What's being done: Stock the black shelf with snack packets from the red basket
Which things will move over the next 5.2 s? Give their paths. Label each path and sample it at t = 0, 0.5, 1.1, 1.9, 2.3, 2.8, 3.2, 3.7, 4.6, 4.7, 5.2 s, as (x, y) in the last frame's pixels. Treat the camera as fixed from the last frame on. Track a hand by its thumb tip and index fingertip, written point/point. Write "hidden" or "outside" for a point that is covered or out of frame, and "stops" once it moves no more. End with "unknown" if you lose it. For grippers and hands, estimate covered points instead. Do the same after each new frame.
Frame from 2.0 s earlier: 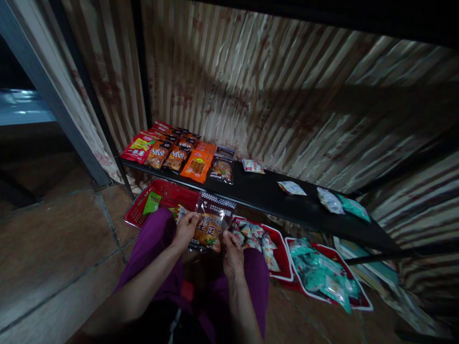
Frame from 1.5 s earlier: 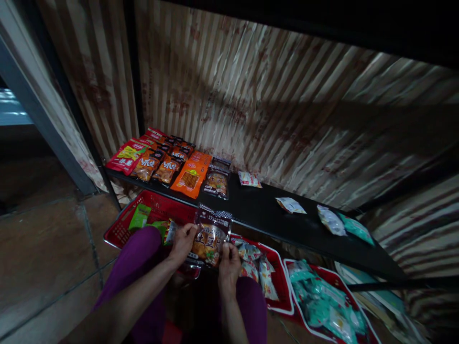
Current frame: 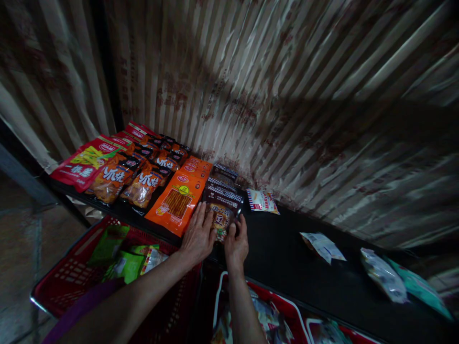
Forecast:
left hand: (214, 230)/(214, 211) (213, 230)/(214, 211) (214, 231)/(216, 212) (214, 213)/(208, 196) (214, 215)/(208, 197) (214, 215)/(210, 199) (213, 215)/(209, 199) (214, 215)/(209, 199) (222, 225)/(221, 209) (225, 231)/(225, 213) (224, 234)/(225, 214)
right hand: (234, 224)/(241, 216) (232, 218)/(237, 205) (223, 200)/(225, 193) (232, 207)/(238, 203) (233, 208)/(235, 206) (234, 208)/(235, 206) (233, 208)/(235, 204) (235, 208)/(235, 204) (235, 209)/(235, 206) (235, 209)/(235, 206) (250, 200)/(241, 196)

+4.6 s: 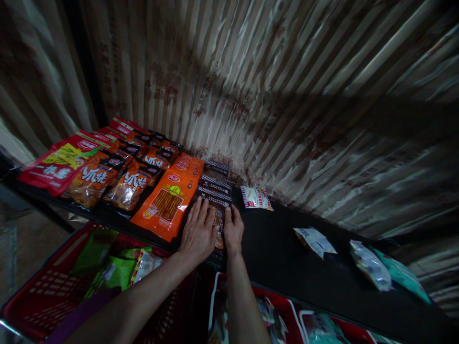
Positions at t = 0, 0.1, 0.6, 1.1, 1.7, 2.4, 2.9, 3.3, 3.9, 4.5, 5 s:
dark brown snack packet: (214, 225) (214, 224) (213, 221) (213, 219) (208, 217) (204, 223) stops
left hand: (216, 226)/(215, 208) (219, 232)/(218, 212) (218, 234)/(218, 213) (220, 235)/(219, 213) (219, 232)/(218, 208) (157, 206)/(158, 193) (157, 211)/(160, 195) (158, 210)/(161, 196) (157, 212)/(160, 199) (156, 216)/(157, 202) (154, 221)/(156, 206)
right hand: (229, 208)/(229, 204) (229, 208)/(229, 203) (244, 198)/(235, 194) (243, 196)/(232, 192) (244, 206)/(240, 199) (160, 211)/(175, 201) (168, 198)/(180, 191) (168, 201)/(178, 194) (166, 206)/(176, 195) (167, 210)/(174, 198) (165, 215)/(173, 202)

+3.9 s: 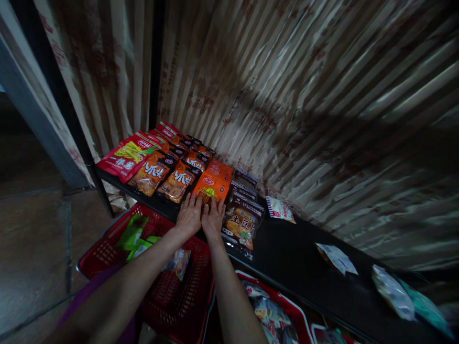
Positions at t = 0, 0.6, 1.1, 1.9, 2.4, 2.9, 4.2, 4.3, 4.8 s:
left hand: (200, 209)/(200, 198) (199, 212)/(199, 201) (198, 216)/(197, 203) (190, 234)/(195, 214) (183, 236)/(191, 216) (181, 234)/(191, 217) (184, 235)/(192, 217) (184, 234)/(193, 217) (185, 231)/(193, 215)
right hand: (207, 205)/(212, 197) (206, 209)/(211, 199) (205, 213)/(209, 203) (205, 214)/(207, 202) (202, 214)/(207, 203) (194, 221)/(198, 208) stops

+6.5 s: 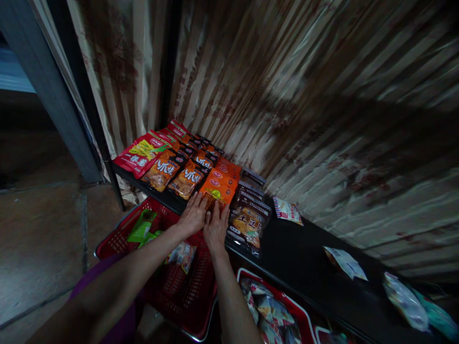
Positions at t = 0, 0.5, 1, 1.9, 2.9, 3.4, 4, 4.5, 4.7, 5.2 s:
left hand: (204, 211)/(206, 199) (207, 205)/(208, 193) (207, 202)/(208, 191) (202, 210)/(209, 199) (191, 267)/(200, 263) (204, 224)/(209, 212) (199, 220)/(205, 208) (198, 218)/(206, 207) stops
right hand: (209, 212)/(216, 201) (213, 204)/(220, 196) (215, 202)/(221, 196) (209, 245)/(208, 229) (179, 341)/(173, 324) (215, 246)/(216, 224) (209, 217)/(210, 201) (208, 212)/(210, 199) stops

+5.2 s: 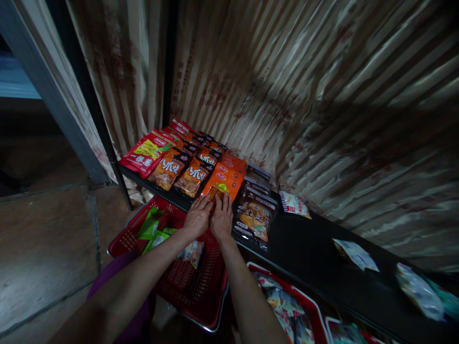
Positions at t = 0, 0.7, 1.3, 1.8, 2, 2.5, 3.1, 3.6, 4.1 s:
left hand: (207, 213)/(213, 203) (206, 216)/(211, 207) (202, 218)/(209, 210) (202, 218)/(212, 211) (203, 218)/(213, 211) (202, 215)/(213, 207) (200, 216)/(212, 209) (204, 220)/(215, 214) (213, 257)/(225, 252)
right hand: (215, 209)/(217, 196) (218, 209)/(219, 196) (215, 209)/(217, 198) (215, 211)/(217, 200) (216, 212)/(218, 199) (220, 214)/(221, 201) (219, 238)/(218, 220) (208, 266)/(207, 249) (201, 326)/(195, 309)

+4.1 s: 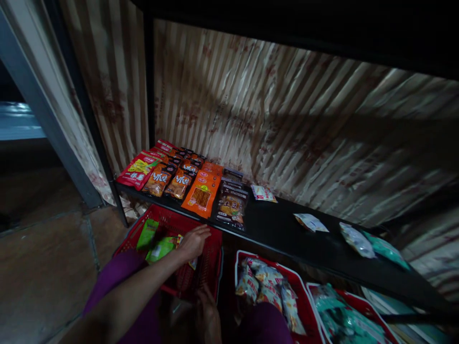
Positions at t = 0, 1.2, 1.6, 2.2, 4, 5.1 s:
left hand: (201, 240)/(211, 235) (212, 204)/(211, 190) (209, 193)/(206, 183) (211, 195)/(207, 185) (210, 195)/(205, 184) (200, 194)/(200, 187)
right hand: (200, 300)/(195, 289) (220, 177)/(217, 171) (216, 170)/(217, 168) (213, 169)/(212, 168) (211, 173)/(210, 175) (207, 190)/(210, 186)

